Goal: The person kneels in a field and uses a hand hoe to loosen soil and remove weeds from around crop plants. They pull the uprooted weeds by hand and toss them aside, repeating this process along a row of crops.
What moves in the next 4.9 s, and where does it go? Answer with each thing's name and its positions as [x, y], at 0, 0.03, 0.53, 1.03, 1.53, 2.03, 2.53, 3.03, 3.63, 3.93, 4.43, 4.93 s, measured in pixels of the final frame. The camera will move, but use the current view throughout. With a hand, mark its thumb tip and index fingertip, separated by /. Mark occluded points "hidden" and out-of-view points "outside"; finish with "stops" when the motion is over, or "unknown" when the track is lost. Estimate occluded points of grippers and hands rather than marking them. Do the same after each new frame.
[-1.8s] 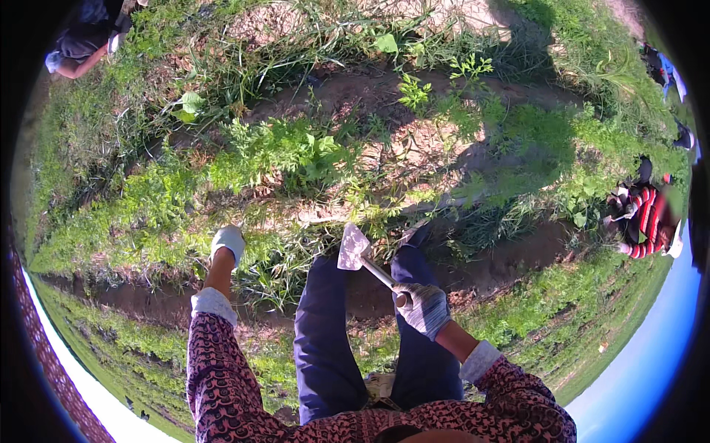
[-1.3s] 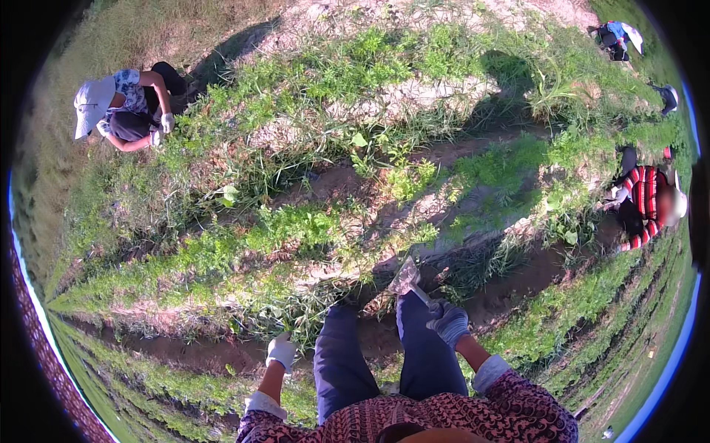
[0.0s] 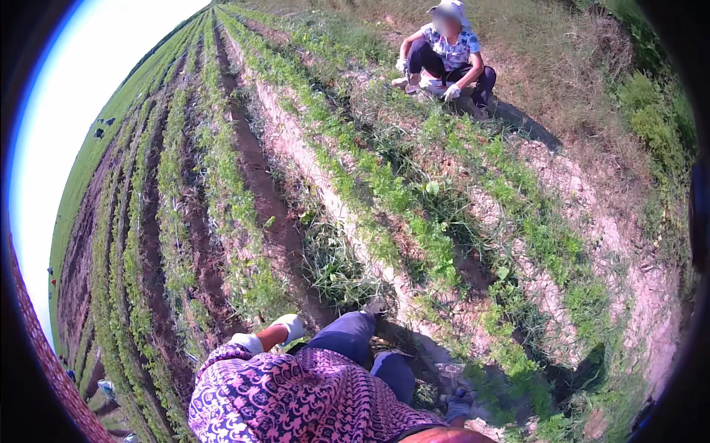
small metal hand hoe: hidden hidden hidden hidden hidden hidden [472, 386] [471, 420] [490, 415] [540, 367] [585, 304] [574, 323]
left hand: [305, 334]/[303, 330] [303, 335]/[301, 331] [315, 315]/[317, 311] [317, 306]/[318, 304] [274, 65]/[274, 61] [339, 305]/[331, 304] [327, 315]/[328, 314] [339, 312]/[340, 307] [422, 286]/[419, 279] [474, 236]/[470, 235] [513, 185]/[510, 186] [566, 188]/[562, 188]
right hand: [453, 387]/[463, 388] [454, 385]/[465, 386] [433, 364]/[446, 364] [437, 365]/[452, 364] [441, 385]/[458, 383] [447, 404]/[460, 401] [454, 402]/[465, 403] [452, 428]/[463, 430] [470, 420]/[479, 425] [524, 375]/[530, 381] [577, 313]/[581, 320] [566, 324]/[568, 332]

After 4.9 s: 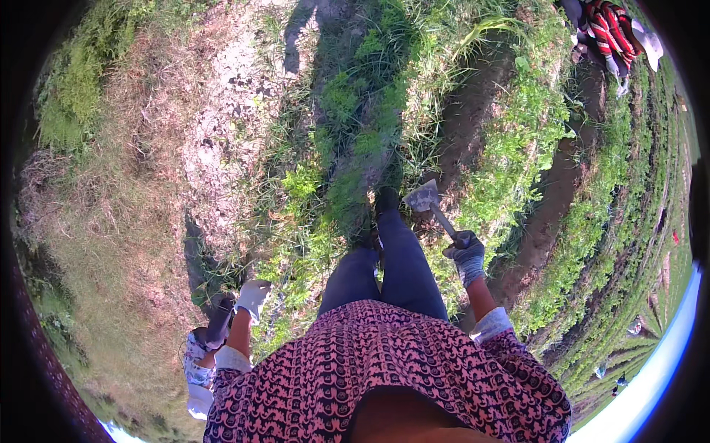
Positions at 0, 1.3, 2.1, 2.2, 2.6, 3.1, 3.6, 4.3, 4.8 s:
small metal hand hoe: [438, 215] [389, 194] [395, 161] [400, 160] [403, 144] [421, 134] [430, 118] [424, 170] [409, 208]
left hand: [270, 287]/[269, 284] [266, 99]/[272, 95] [348, 149]/[350, 148] [347, 149]/[348, 148] [346, 150]/[346, 149] [342, 154]/[344, 153] [345, 154]/[349, 155] [348, 156]/[351, 155] [349, 150]/[354, 149]
right hand: [446, 246]/[456, 236] [379, 213]/[394, 215] [379, 174]/[389, 176] [384, 173]/[393, 175] [388, 156]/[396, 158] [411, 138]/[416, 142] [420, 126]/[424, 130] [422, 186]/[421, 179] [398, 223]/[409, 222]

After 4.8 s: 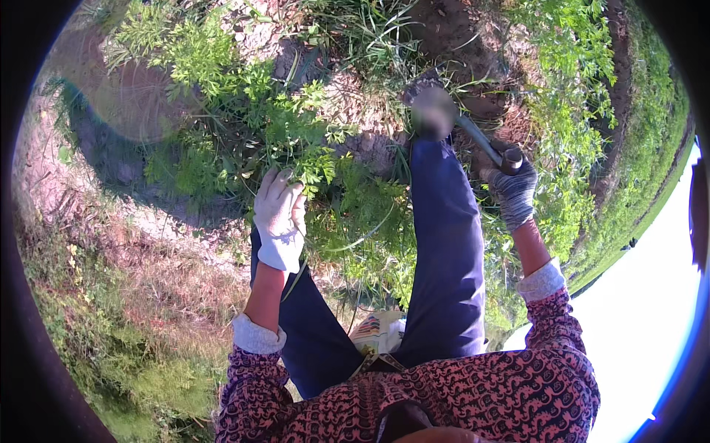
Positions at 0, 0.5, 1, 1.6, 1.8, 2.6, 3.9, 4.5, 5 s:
small metal hand hoe: [466, 124] [397, 79] [376, 61] [329, 169] [160, 221] [150, 209] [207, 207] [219, 194] [251, 242]
left hand: [300, 196]/[300, 187] [293, 203]/[291, 195] [280, 219]/[267, 199] [192, 318]/[184, 311] [208, 331]/[203, 323] [173, 337]/[174, 328] [161, 181]/[160, 178] [160, 151]/[156, 148] [120, 196]/[118, 189]
right hand: [481, 169]/[490, 146] [426, 88]/[427, 88] [384, 66]/[390, 60] [387, 243]/[364, 198] [219, 305]/[175, 283] [170, 247]/[164, 223] [232, 246]/[225, 233] [243, 239]/[246, 223] [262, 281]/[272, 272]

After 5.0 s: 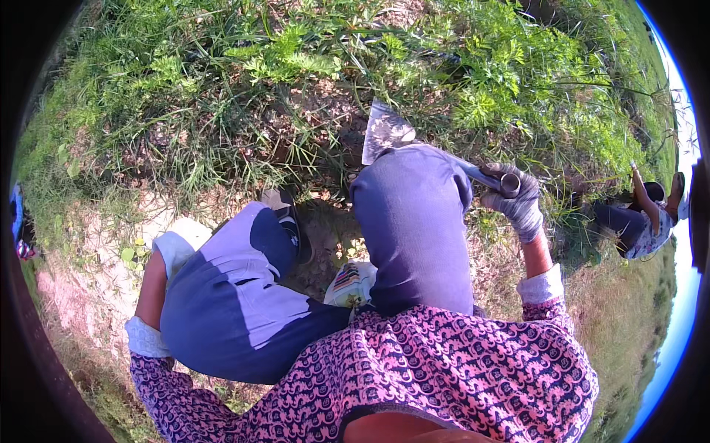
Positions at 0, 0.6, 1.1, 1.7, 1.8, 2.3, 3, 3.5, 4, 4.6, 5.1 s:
small metal hand hoe: [430, 152] [443, 181] [485, 179] [442, 167] [423, 154] [408, 150] [432, 178] [434, 171] [442, 183] [440, 154] [430, 175]
bunch of long-stemmed grass weeds: hidden hidden [372, 104] [352, 106] [351, 106] [333, 120] [347, 101] [339, 129] [364, 117] [391, 93] [389, 109]
left hand: [209, 244]/[207, 242] [390, 112]/[405, 94] [384, 124]/[385, 124] [358, 106]/[364, 106] [357, 104]/[362, 104] [326, 114]/[335, 120] [355, 107]/[339, 92] [341, 117]/[337, 117] [368, 125]/[364, 116] [390, 101]/[388, 101] [384, 105]/[388, 101]
right hand: [485, 201]/[486, 170] [483, 231]/[488, 204] [518, 243]/[528, 215] [475, 204]/[478, 181] [467, 194]/[468, 172] [446, 190]/[449, 169] [467, 221]/[472, 200] [466, 219]/[474, 198] [471, 238]/[483, 217] [458, 208]/[469, 187] [453, 229]/[464, 208]

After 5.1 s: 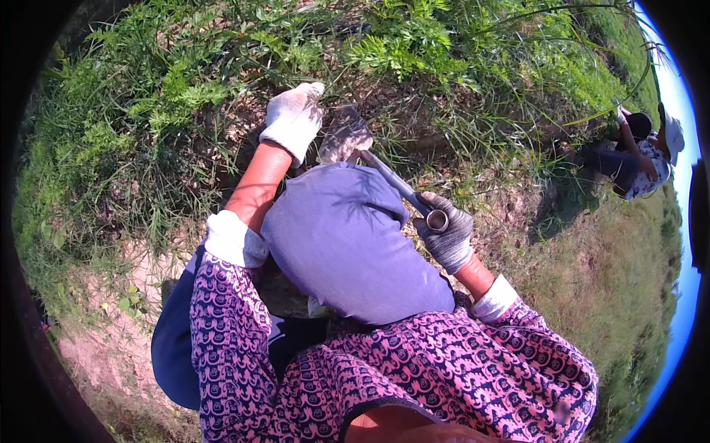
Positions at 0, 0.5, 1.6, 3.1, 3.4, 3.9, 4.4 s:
small metal hand hoe: [375, 164] [361, 147] [449, 157] [266, 122] [218, 131] [227, 133] [226, 142]
bunch of long-stemmed grass weeds: [322, 102] hidden [171, 15] hidden hidden hidden hidden
left hand: [314, 100]/[317, 94] [348, 102]/[345, 104] outside [179, 160]/[178, 142] [152, 175]/[150, 166] [172, 176]/[150, 178] [170, 201]/[171, 211]
right hand: [414, 217]/[421, 191] [424, 228]/[431, 203] [465, 211]/[475, 191] [320, 111]/[307, 102] [252, 122]/[246, 119] [263, 129]/[250, 118] [269, 123]/[256, 117]

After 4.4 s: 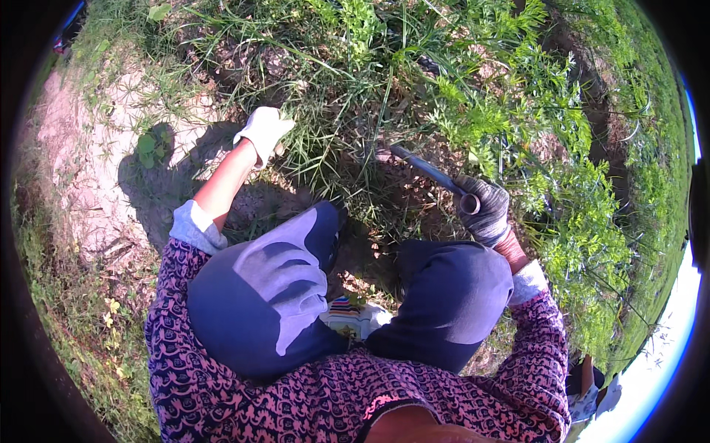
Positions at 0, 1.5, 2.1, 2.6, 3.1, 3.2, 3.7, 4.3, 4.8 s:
small metal hand hoe: [415, 162] [334, 168] [392, 121] [364, 103] [318, 103] [326, 109] [426, 192] [399, 191] [389, 186]
tangled clump of grass weeds: [311, 150] [311, 150] [304, 138] [293, 133] [277, 133] [279, 134] [288, 129] [259, 147] [231, 146]
left hand: [293, 123]/[285, 131] [310, 131]/[292, 101] [297, 116]/[299, 124] [284, 137]/[284, 140] [274, 141]/[275, 150] [276, 139]/[279, 144] [269, 88]/[251, 76] [238, 157]/[235, 156] [222, 149]/[213, 141]
right hand: [458, 192]/[457, 180] [360, 187]/[338, 171] [417, 143]/[415, 134] [381, 117]/[380, 106] [338, 125]/[331, 117] [351, 138]/[340, 121] [474, 233]/[464, 215] [446, 217]/[431, 202] [440, 208]/[428, 193]

